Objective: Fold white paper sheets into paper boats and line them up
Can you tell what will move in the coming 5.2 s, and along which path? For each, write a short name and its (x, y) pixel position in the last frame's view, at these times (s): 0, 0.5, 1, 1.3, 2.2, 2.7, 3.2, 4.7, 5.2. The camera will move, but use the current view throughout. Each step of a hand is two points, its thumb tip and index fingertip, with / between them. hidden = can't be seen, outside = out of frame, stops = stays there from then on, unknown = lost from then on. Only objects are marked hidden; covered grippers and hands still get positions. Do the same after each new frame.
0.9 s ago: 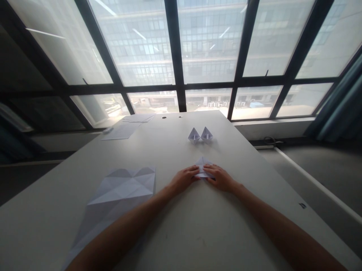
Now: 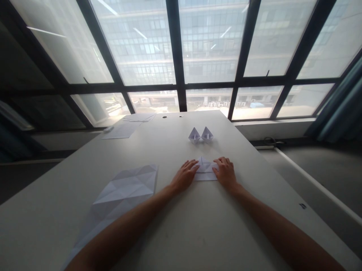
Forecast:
left hand: (195, 173)/(201, 167) (203, 182)/(206, 168) (203, 183)/(204, 168) unknown
right hand: (215, 167)/(213, 161) (201, 177)/(200, 165) (204, 173)/(207, 163) (207, 171)/(211, 161) (205, 176)/(203, 165) (207, 175)/(207, 164) (206, 177)/(204, 165) (205, 177)/(202, 166) (204, 174)/(208, 164)

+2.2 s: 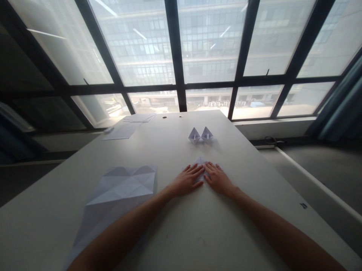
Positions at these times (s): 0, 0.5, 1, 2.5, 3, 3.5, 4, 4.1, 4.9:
left hand: (203, 184)/(206, 168) (202, 180)/(205, 168) (201, 179)/(203, 166) (202, 180)/(204, 167) (201, 178)/(199, 164) (194, 171)/(191, 162) (195, 171)/(198, 169) (195, 172)/(198, 170) (203, 181)/(205, 169)
right hand: (205, 176)/(203, 165) (207, 175)/(207, 164) (206, 177)/(204, 165) (205, 178)/(202, 166) (204, 175)/(208, 164) (212, 170)/(215, 161) (213, 168)/(212, 165) (211, 169)/(210, 165) (205, 173)/(208, 163)

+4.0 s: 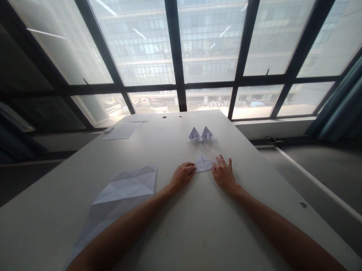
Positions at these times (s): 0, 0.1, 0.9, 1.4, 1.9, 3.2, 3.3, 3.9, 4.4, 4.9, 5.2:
left hand: (195, 170)/(198, 169) (195, 171)/(198, 169) (203, 181)/(205, 169) (203, 184)/(208, 172) (203, 185)/(210, 174) (191, 162)/(193, 160) (192, 165)/(193, 162) (194, 168)/(195, 165) (195, 167)/(194, 172) (192, 163)/(191, 161) (195, 165)/(196, 167)
right hand: (213, 168)/(212, 164) (211, 169)/(210, 164) (205, 173)/(208, 163) (212, 166)/(211, 157) (209, 170)/(214, 167) (215, 164)/(218, 165) stops

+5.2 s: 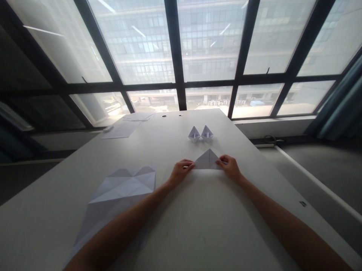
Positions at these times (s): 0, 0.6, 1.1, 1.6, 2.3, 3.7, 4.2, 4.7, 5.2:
white paper sheet folded into a triangular hat shape: (208, 161) (204, 160) (202, 158) (200, 156) (201, 157) (206, 167) (206, 172) (203, 180) (201, 182)
left hand: (194, 164)/(195, 166) (194, 163)/(194, 167) (193, 161)/(193, 165) (191, 159)/(191, 163) (191, 160)/(191, 164) (197, 174)/(200, 160) (201, 181)/(207, 176) stops
right hand: (216, 161)/(218, 162) (223, 154)/(217, 156) (220, 159)/(221, 157) (217, 162)/(215, 157) (216, 161)/(216, 165) (221, 160)/(220, 158) (216, 165)/(215, 166) (209, 170)/(207, 162) (199, 187)/(198, 165)

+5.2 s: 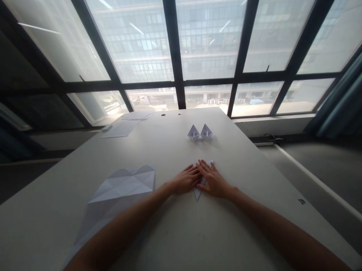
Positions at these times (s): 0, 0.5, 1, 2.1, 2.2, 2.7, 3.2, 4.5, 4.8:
white paper sheet folded into a triangular hat shape: (200, 181) (202, 180) (202, 179) (201, 167) (202, 166) (202, 166) (201, 165) (199, 175) (204, 172)
left hand: (200, 183)/(208, 173) (201, 184)/(209, 171) (202, 182)/(208, 170) (202, 179)/(200, 169) (201, 177)/(200, 168) (193, 170)/(198, 163) (191, 166)/(195, 157) (197, 174)/(202, 164) (201, 181)/(203, 166)
right hand: (198, 186)/(197, 164) (203, 173)/(207, 162) (208, 170)/(206, 160) (207, 170)/(209, 164) (207, 171)/(208, 165) (209, 170)/(207, 166) (209, 166)/(206, 160) (202, 178)/(196, 167) (211, 169)/(208, 160)

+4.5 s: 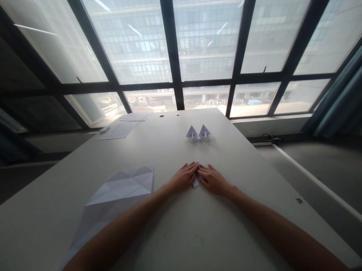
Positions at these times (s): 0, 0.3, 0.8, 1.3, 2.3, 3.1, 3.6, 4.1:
left hand: (196, 175)/(200, 165) (200, 181)/(202, 167) (202, 186)/(201, 165) (202, 188)/(205, 170) (200, 187)/(202, 173) (193, 177)/(198, 173) (195, 171)/(196, 172) (192, 169)/(192, 166)
right hand: (201, 179)/(194, 168) (209, 170)/(206, 161) (205, 172)/(204, 162) (209, 169)/(203, 163) (206, 172)/(199, 168) (213, 172)/(202, 167) (206, 170)/(206, 172) (208, 167)/(208, 168)

